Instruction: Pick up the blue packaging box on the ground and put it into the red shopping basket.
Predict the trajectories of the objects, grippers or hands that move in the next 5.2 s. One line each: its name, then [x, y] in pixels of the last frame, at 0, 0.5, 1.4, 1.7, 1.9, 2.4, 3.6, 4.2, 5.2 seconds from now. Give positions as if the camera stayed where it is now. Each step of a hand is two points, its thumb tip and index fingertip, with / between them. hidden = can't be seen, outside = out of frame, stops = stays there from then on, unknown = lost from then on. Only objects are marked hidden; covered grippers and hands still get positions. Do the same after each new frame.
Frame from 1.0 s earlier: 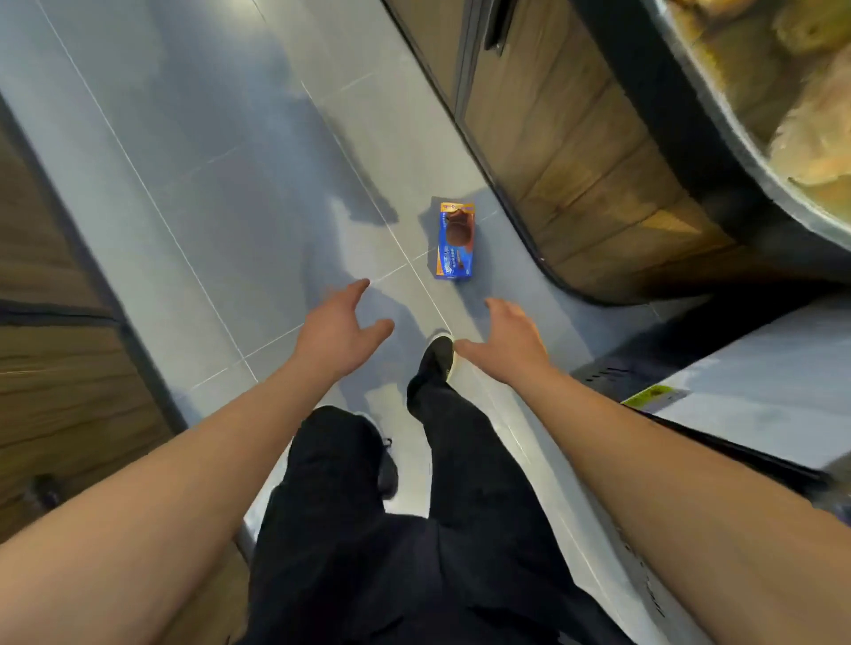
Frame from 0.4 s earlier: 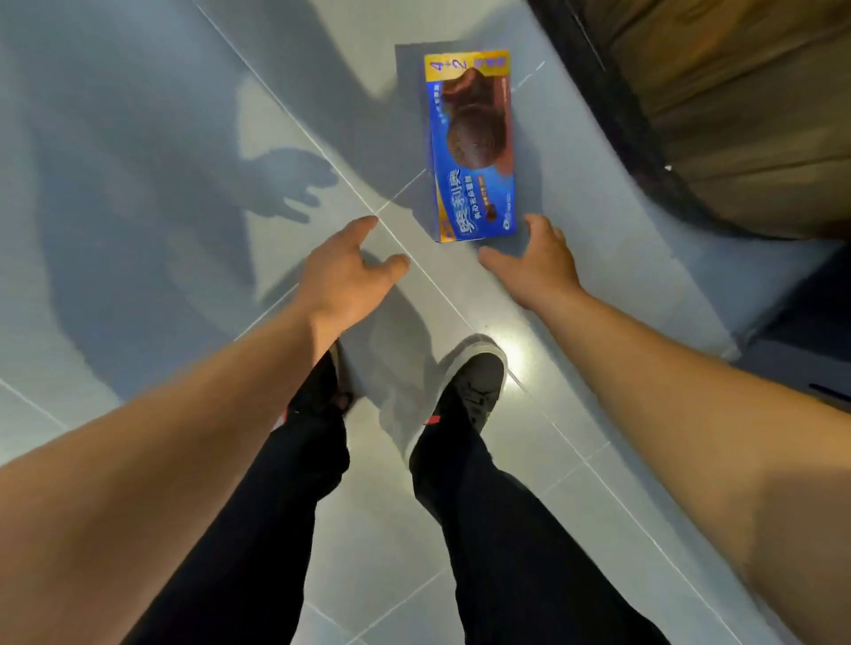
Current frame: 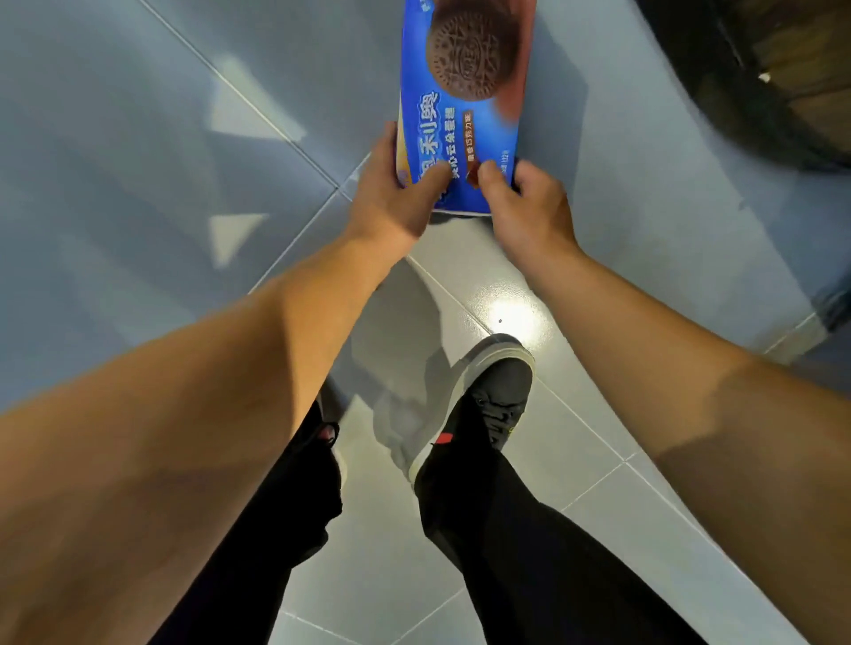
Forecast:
blue Oreo chocolate cake box: [467, 86] hidden hidden hidden hidden hidden hidden hidden outside
right hand: [486, 166]/[479, 184] [658, 283]/[800, 147] unknown

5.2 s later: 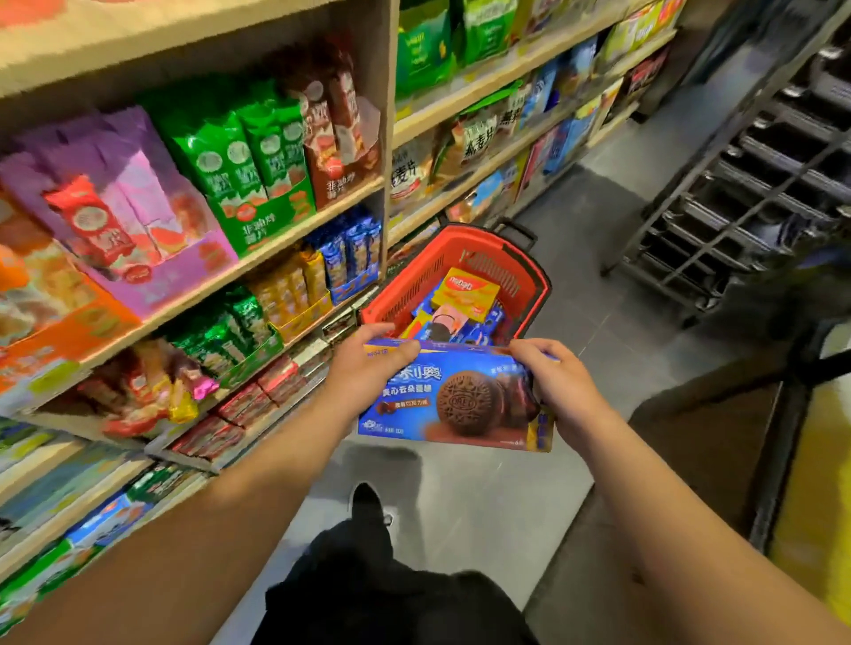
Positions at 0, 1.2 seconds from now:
blue Oreo chocolate cake box: [456, 395] [486, 273]
left hand: [417, 344]/[399, 329] [468, 265]/[458, 258]
right hand: [508, 345]/[510, 349] [502, 261]/[517, 277]

